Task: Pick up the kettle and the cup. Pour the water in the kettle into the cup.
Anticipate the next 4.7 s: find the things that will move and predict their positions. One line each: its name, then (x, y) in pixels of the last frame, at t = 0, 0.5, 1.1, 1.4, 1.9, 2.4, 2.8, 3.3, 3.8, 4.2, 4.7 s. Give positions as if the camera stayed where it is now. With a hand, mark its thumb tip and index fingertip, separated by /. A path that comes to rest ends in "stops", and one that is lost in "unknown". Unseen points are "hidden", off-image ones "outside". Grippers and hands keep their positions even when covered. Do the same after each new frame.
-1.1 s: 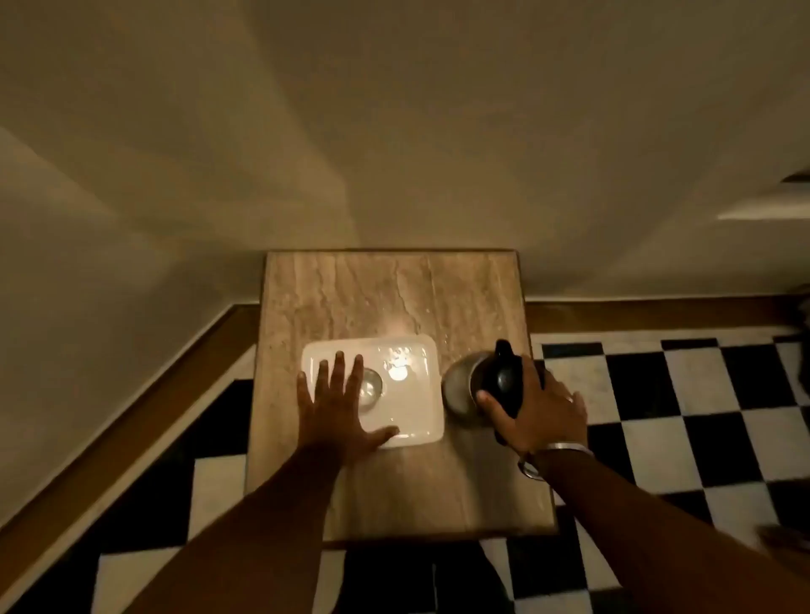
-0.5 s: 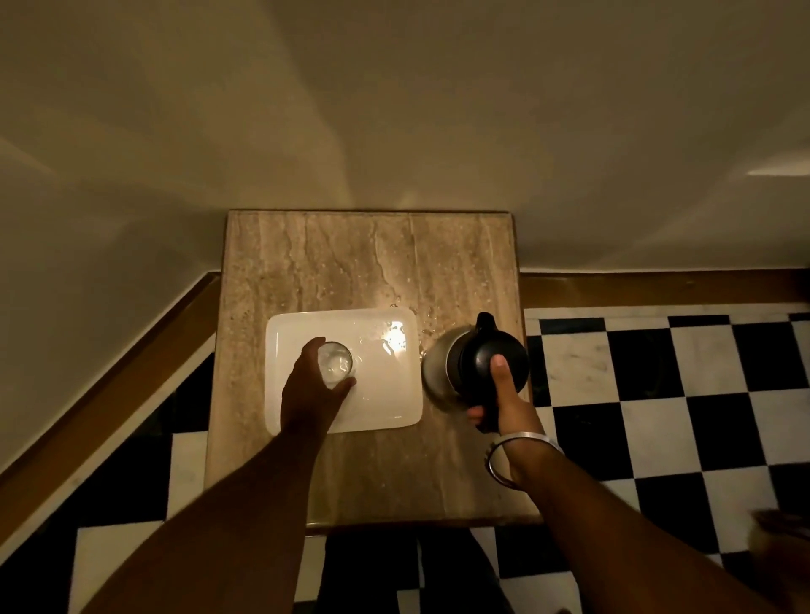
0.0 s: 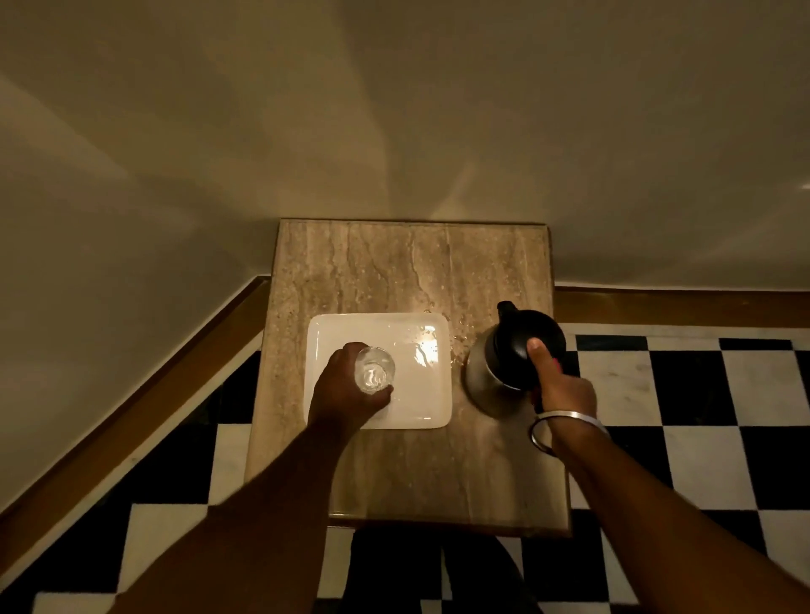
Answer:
small clear drinking glass: (373, 371) (373, 356) (346, 299) (283, 262) (217, 248) (282, 271) (282, 269) (286, 281) (324, 286) (339, 301) (340, 303)
steel kettle with black lid: (511, 361) (571, 376) hidden hidden hidden hidden hidden hidden hidden hidden hidden
left hand: (396, 391)/(367, 350) (403, 387)/(367, 326) (411, 345)/(347, 228) (372, 316)/(272, 168) (332, 309)/(206, 113) (362, 350)/(298, 165) (369, 351)/(290, 152) (387, 349)/(285, 159) (404, 360)/(318, 176) (418, 374)/(323, 193) (427, 388)/(325, 188)
right hand: (529, 341)/(529, 374) (596, 338)/(636, 396) unknown

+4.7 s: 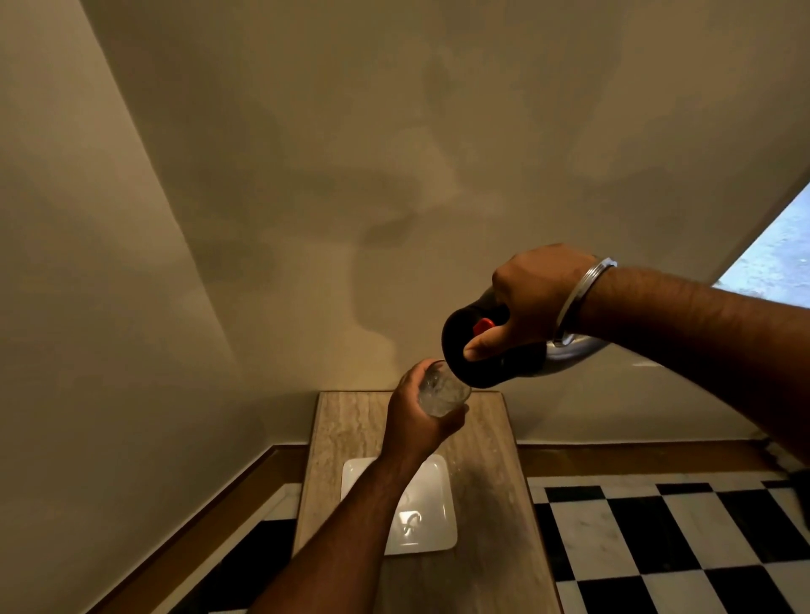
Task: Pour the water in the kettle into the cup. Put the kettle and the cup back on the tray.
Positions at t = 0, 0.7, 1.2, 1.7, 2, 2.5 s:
small clear drinking glass: (442, 389) (426, 397) (414, 425) (396, 489) (394, 498) (390, 500)
steel kettle with black lid: (521, 335) (504, 386) (495, 430) (503, 477) (492, 483) (485, 479)
left hand: (469, 406)/(435, 360) (452, 417)/(421, 375) (439, 439)/(409, 408) (411, 507)/(391, 474) (406, 515)/(389, 483) (405, 514)/(385, 484)
right hand: (468, 357)/(518, 317) (486, 329)/(518, 361) (520, 397)/(518, 435) (525, 473)/(516, 498) (510, 480)/(503, 506) (503, 480)/(498, 502)

